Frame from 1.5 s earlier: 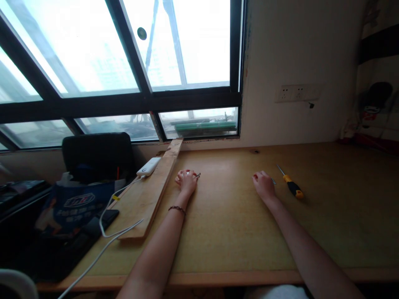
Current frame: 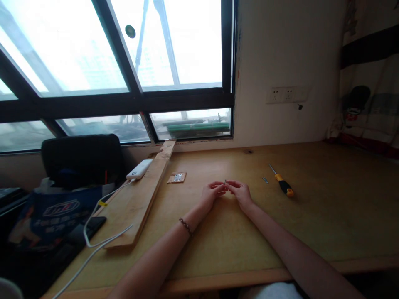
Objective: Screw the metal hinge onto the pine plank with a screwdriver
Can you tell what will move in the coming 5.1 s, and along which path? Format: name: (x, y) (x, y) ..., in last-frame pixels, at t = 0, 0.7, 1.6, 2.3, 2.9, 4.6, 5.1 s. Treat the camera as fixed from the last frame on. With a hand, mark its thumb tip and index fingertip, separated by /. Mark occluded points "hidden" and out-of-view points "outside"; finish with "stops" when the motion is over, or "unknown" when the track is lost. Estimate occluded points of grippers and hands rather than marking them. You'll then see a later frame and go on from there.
long pine plank: (144, 193) (144, 193) (144, 193) (144, 193) (144, 193) (145, 187) (184, 174)
small metal screw: (225, 183) (225, 186) (265, 178) hidden hidden hidden hidden
left hand: (226, 185)/(226, 184) (225, 187)/(224, 184) (223, 185)/(223, 184) (222, 187)/(223, 187) (222, 188)/(224, 187) (139, 192)/(139, 194) (179, 178)/(181, 179)
right hand: (227, 184)/(226, 182) (224, 187)/(225, 186) (268, 178)/(268, 179) (258, 176)/(259, 176) (266, 178)/(265, 178) (157, 206)/(158, 208) (190, 182)/(188, 180)

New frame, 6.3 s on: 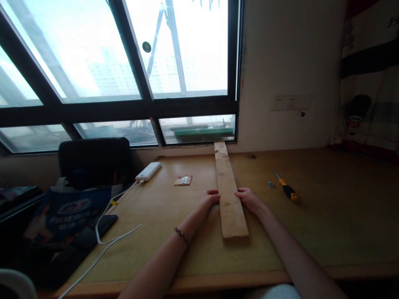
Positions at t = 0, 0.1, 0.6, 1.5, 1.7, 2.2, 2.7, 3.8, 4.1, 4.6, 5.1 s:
silver metal hinge: (185, 180) (185, 180) (185, 180) (185, 180) (185, 180) (185, 180) hidden (213, 174) (215, 175) (224, 165) (218, 169)
small brown square board: (183, 181) (183, 181) (183, 181) (183, 181) (183, 181) (183, 181) hidden (206, 170) (202, 174) (206, 169) (208, 170)
left hand: (222, 196)/(220, 192) (222, 196)/(220, 192) (221, 193)/(220, 190) (225, 195)/(225, 187) (224, 194)/(223, 187) (215, 187)/(215, 185) unknown
right hand: (233, 194)/(231, 193) (233, 195)/(231, 193) (236, 191)/(238, 184) (238, 190)/(241, 184) (238, 188)/(241, 183) (240, 184)/(244, 182) (242, 184)/(245, 182) (208, 175)/(209, 174) (209, 177)/(210, 179) (221, 163)/(224, 162) (218, 169)/(218, 166)

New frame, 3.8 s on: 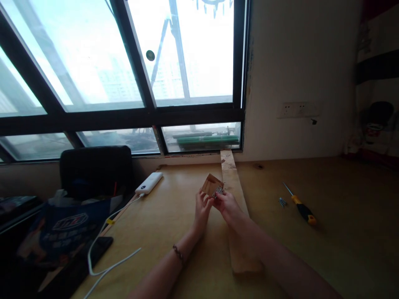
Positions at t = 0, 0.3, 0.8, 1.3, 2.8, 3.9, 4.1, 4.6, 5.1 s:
silver metal hinge: (219, 192) (222, 192) (231, 179) (224, 182) stops
small metal screw: hidden hidden hidden hidden hidden (238, 178) (225, 178) stops
left hand: (213, 199)/(208, 190) (212, 194)/(214, 194) (218, 183)/(216, 186) (222, 189)/(221, 190) (223, 186)/(221, 187) (223, 186)/(221, 188) (223, 186)/(221, 188) (224, 187)/(222, 187) (224, 187)/(222, 184)
right hand: (214, 193)/(215, 192) (215, 194)/(215, 196) (228, 177)/(230, 175) (224, 183)/(224, 179) (282, 196)/(282, 198) (239, 179)/(240, 179) (225, 177)/(227, 177) (224, 180)/(224, 179) (224, 180)/(223, 179)

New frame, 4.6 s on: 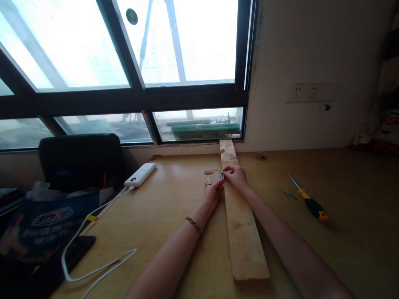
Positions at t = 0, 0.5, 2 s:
right hand: (224, 172)/(223, 171) (223, 173)/(223, 172) (290, 195)/(285, 192)

